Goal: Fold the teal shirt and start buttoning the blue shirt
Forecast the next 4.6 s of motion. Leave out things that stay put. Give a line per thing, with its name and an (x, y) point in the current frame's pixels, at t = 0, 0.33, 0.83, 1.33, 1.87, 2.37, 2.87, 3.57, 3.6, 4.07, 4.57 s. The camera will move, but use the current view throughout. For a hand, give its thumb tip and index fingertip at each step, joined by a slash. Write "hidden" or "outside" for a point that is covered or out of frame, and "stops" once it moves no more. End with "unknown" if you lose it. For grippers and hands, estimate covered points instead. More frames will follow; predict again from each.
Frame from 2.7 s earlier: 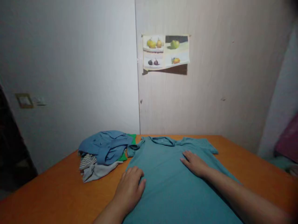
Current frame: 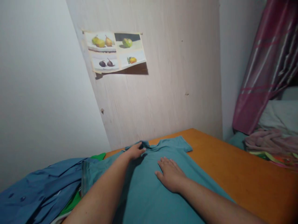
teal T-shirt: (154, 193) (150, 189) (150, 193) (150, 193) (146, 193) (143, 194) (144, 192) (145, 192) (145, 192) (145, 192) (150, 187)
left hand: (144, 149)/(143, 145) (137, 144)/(134, 140) (125, 176)/(123, 171) unknown

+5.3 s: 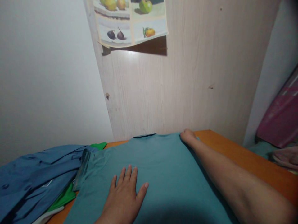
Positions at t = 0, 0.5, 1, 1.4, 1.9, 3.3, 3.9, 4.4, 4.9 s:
teal T-shirt: (155, 192) (154, 191) (155, 193) (155, 192) (154, 191) (154, 191) (154, 191) (151, 188) (151, 185)
left hand: (146, 186)/(136, 170) (146, 186)/(136, 170) (147, 185)/(136, 169) (147, 185)/(136, 169) (147, 184)/(136, 169) outside unknown

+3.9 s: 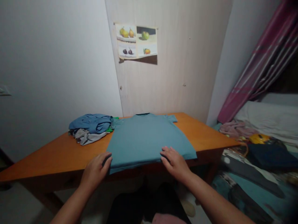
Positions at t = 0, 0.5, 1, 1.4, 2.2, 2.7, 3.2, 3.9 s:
left hand: (111, 159)/(111, 155) (103, 176)/(103, 162) (98, 162)/(101, 160) (94, 159)/(98, 157) (93, 157)/(97, 154) (93, 166)/(96, 166) (94, 168)/(94, 168) (96, 174)/(99, 173)
right hand: (163, 159)/(160, 154) (189, 161)/(187, 152) (187, 150)/(185, 148) (193, 149)/(190, 146) (195, 140)/(192, 143) (198, 148)/(194, 149) (198, 150)/(194, 151) (199, 149)/(199, 154)

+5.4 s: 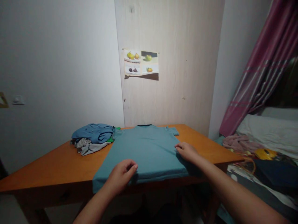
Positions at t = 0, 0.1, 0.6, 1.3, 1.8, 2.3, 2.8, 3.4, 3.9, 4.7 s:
left hand: (138, 167)/(136, 172) (138, 165)/(138, 167) (139, 165)/(137, 166) (142, 148)/(140, 150) (141, 150)/(139, 150) stops
right hand: (177, 149)/(175, 149) (176, 150)/(174, 150) (169, 147)/(169, 147) (164, 141)/(164, 142) (156, 138)/(156, 138) (155, 135)/(155, 134) (147, 135)/(147, 134) (141, 132)/(143, 132) (131, 136)/(132, 134) (150, 132)/(151, 132)

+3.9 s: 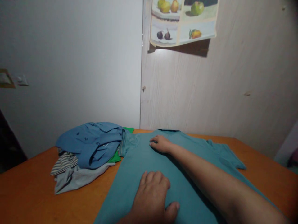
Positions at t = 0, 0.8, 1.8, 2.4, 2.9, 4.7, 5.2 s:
teal T-shirt: (167, 174) (167, 174) (170, 177) (184, 177) stops
left hand: (176, 208)/(170, 192) (173, 204)/(170, 192) (173, 201)/(170, 191) (174, 199)/(169, 191) (175, 197)/(168, 189) unknown
right hand: (150, 146)/(149, 141) (179, 145)/(179, 143) (197, 145)/(196, 144) (220, 167)/(217, 160) (239, 192)/(231, 179) outside unknown

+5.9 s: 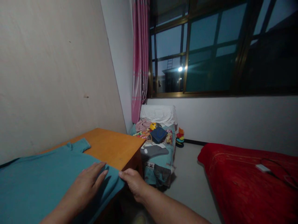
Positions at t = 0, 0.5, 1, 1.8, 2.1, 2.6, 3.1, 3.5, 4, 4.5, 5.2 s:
teal T-shirt: (42, 190) (50, 183) (34, 196) outside stops
left hand: (106, 174)/(106, 166) (109, 182)/(111, 169) (113, 178)/(106, 168) (92, 187)/(88, 179) outside unknown
right hand: (120, 173)/(121, 178) (119, 177)/(123, 185) (124, 181)/(127, 190) (111, 185)/(109, 176) (111, 191)/(109, 181) (112, 190)/(111, 179) (91, 211)/(93, 194) (102, 198)/(102, 185) (91, 205)/(93, 192) (94, 202)/(94, 191) (96, 200)/(95, 189)

